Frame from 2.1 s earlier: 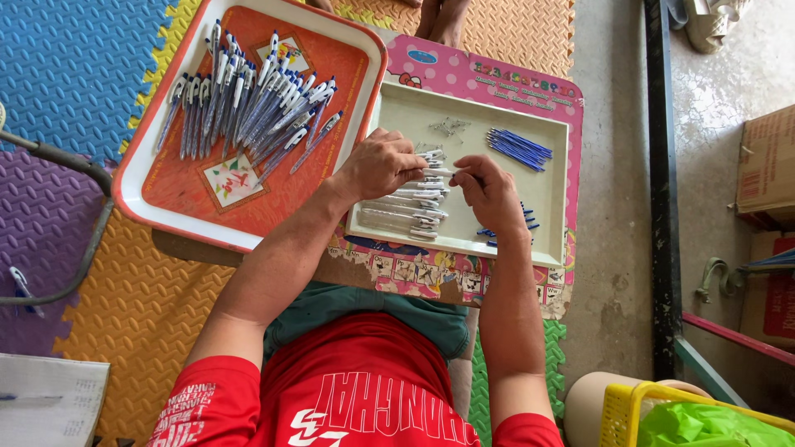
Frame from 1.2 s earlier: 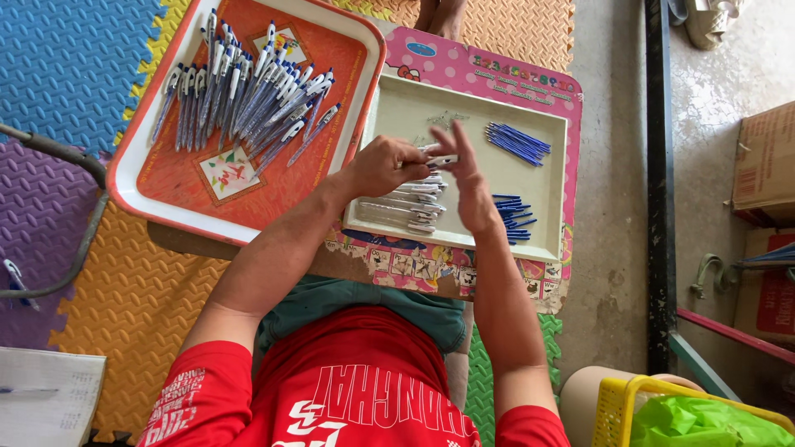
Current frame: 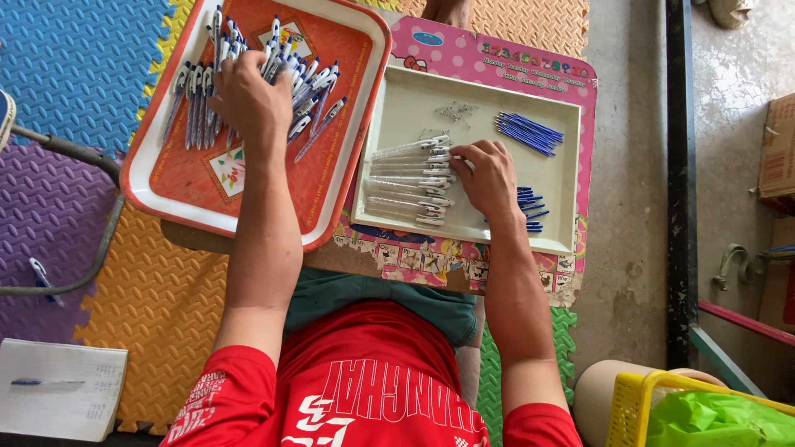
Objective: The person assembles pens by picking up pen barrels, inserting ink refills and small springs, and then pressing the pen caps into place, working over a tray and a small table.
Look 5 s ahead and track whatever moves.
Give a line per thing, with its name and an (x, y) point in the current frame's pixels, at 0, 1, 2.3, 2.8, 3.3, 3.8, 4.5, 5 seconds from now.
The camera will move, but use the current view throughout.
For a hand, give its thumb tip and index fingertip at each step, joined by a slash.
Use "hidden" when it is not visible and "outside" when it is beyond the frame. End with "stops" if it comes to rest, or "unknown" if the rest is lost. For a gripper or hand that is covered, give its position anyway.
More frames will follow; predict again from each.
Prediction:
clear pen barrel with white clip: (412, 147) (418, 139) (422, 133) (424, 139) (425, 147) (425, 135) stops
left hand: (285, 69)/(264, 61) (417, 141)/(412, 141) (420, 133)/(419, 134) (421, 137)/(423, 137) (423, 146)/(423, 144) (421, 138)/(423, 140) stops
right hand: (451, 158)/(451, 150) (454, 149)/(456, 143) (464, 145)/(466, 143) (467, 146)/(465, 144) (461, 150)/(461, 149) (536, 142)/(536, 139) (537, 137)/(532, 135) (508, 140)/(506, 143)

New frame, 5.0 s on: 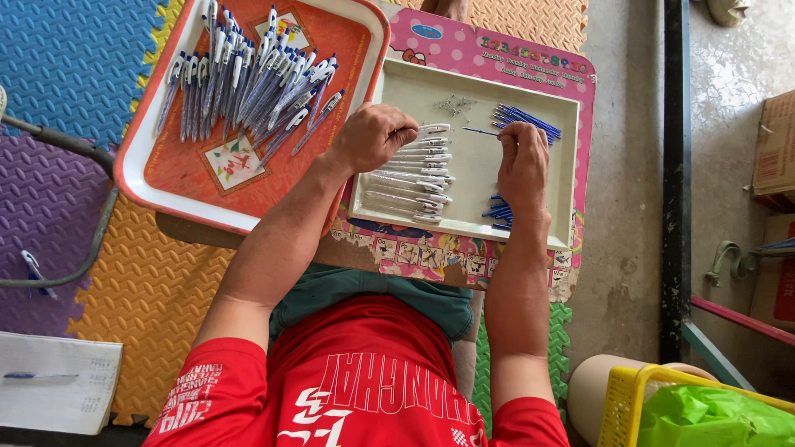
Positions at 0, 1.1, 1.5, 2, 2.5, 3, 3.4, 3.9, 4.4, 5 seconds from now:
clear pen barrel with white clip: (424, 129) (424, 134) (425, 143) (424, 126) (424, 133) (428, 145) (428, 150) (431, 138) (438, 136) (443, 138)
blue ink refill: (486, 132) (479, 135) (459, 145) hidden hidden hidden hidden hidden hidden hidden
blue pen plunger cap: hidden hidden hidden hidden (499, 151) (459, 149) (452, 150) (470, 136) stops
left hand: (421, 132)/(421, 132) (422, 134)/(423, 133) (421, 142)/(421, 140) (419, 131)/(418, 128) (422, 134)/(421, 133) (426, 146)/(426, 144) (425, 150)/(425, 147) (426, 138)/(428, 140) (433, 138)/(433, 140) (435, 145)/(438, 141)
right hand: (508, 133)/(505, 137) (499, 136)/(495, 139) (464, 144)/(464, 141) (511, 178)/(516, 170) (505, 152)/(501, 151) (467, 146)/(462, 148) (459, 148)/(460, 146) (491, 135)/(487, 130) (469, 135)/(466, 132) (475, 131)/(472, 127)

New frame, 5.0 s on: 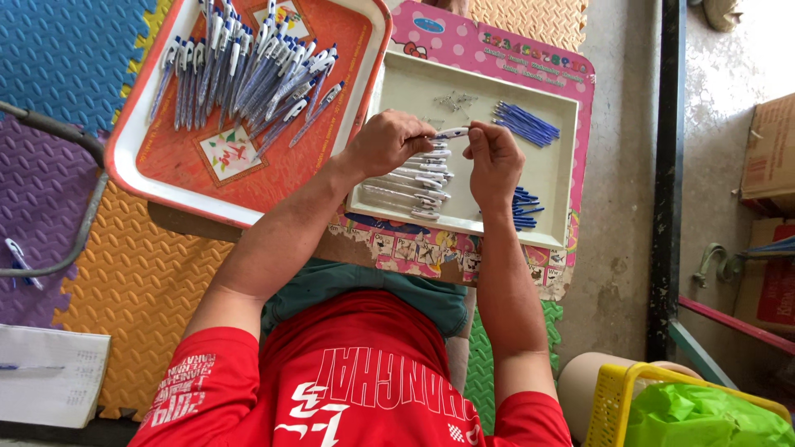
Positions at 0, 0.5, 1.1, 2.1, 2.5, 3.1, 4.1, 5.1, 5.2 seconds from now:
right hand: (476, 128)/(473, 124) (473, 133)/(470, 116) (479, 130)/(473, 135) (466, 127)/(465, 127) (476, 129)/(472, 127) (494, 128)/(486, 127) (464, 130)/(461, 138) stops

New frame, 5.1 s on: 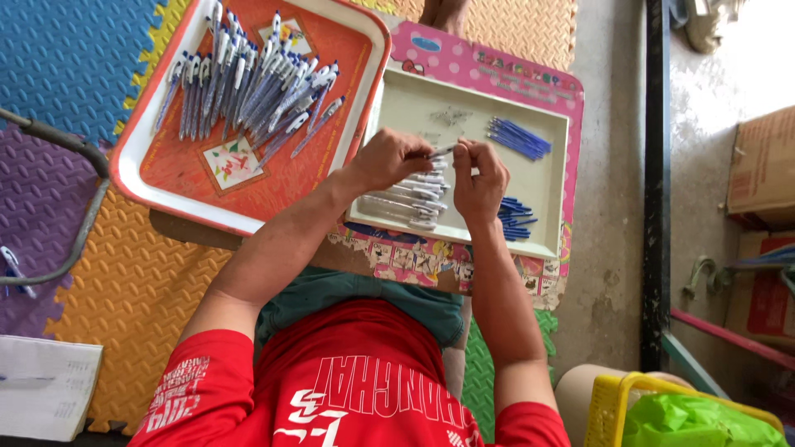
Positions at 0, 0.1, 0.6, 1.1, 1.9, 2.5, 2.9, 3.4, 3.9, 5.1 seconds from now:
clear pen barrel with white clip: (436, 153) (438, 152) (443, 150) (436, 135) hidden hidden hidden hidden hidden hidden
clear pen barrel with white clip: hidden hidden hidden hidden (420, 150) (431, 136) (418, 128) (420, 136) (427, 140) (429, 142)
left hand: (435, 167)/(437, 160) (437, 167)/(438, 160) (442, 166)/(441, 157) (429, 139)/(430, 132) (421, 141)/(418, 132) (427, 141)/(421, 134) (415, 131)/(408, 127) (417, 138)/(414, 133) (423, 141)/(420, 138) (426, 145)/(427, 141)
right hand: (459, 144)/(459, 153) (463, 143)/(461, 155) (468, 144)/(467, 142) (466, 146)/(472, 134) (445, 166)/(448, 158) (459, 145)/(465, 134) (446, 148)/(450, 147) (465, 158)/(462, 148) (471, 154)/(468, 141) (511, 132)/(507, 130)

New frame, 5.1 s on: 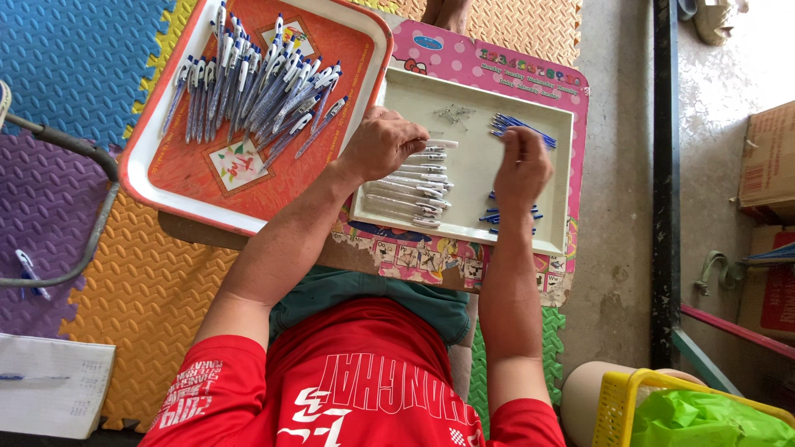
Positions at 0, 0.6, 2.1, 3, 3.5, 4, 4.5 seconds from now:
blue ink refill: hidden (503, 143) (454, 153) hidden hidden hidden hidden
blue pen plunger cap: hidden hidden hidden hidden (496, 151) (470, 149) (461, 155)
right hand: (514, 131)/(510, 128) (510, 147)/(514, 145) (453, 153)/(452, 148) (490, 198)/(496, 187) (500, 153)/(499, 150) (474, 157)/(474, 148) (465, 159)/(463, 154)

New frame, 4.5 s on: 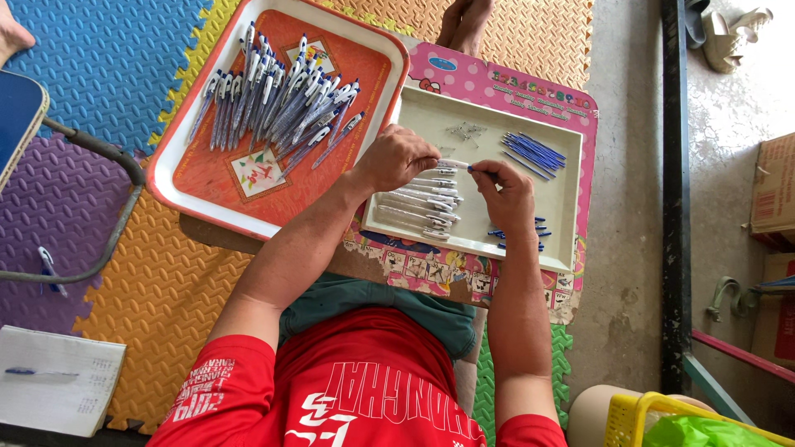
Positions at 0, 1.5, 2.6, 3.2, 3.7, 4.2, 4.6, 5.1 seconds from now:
blue pen plunger cap: (473, 168) (475, 157) (487, 158) (486, 158) (486, 159) (484, 159) (474, 154) hidden
right hand: (476, 172)/(475, 167) (478, 162)/(482, 156) (495, 159)/(491, 154) (500, 158)/(495, 152) (501, 157)/(497, 154) (498, 158)/(493, 156) (477, 160)/(476, 155) (460, 169)/(470, 165)

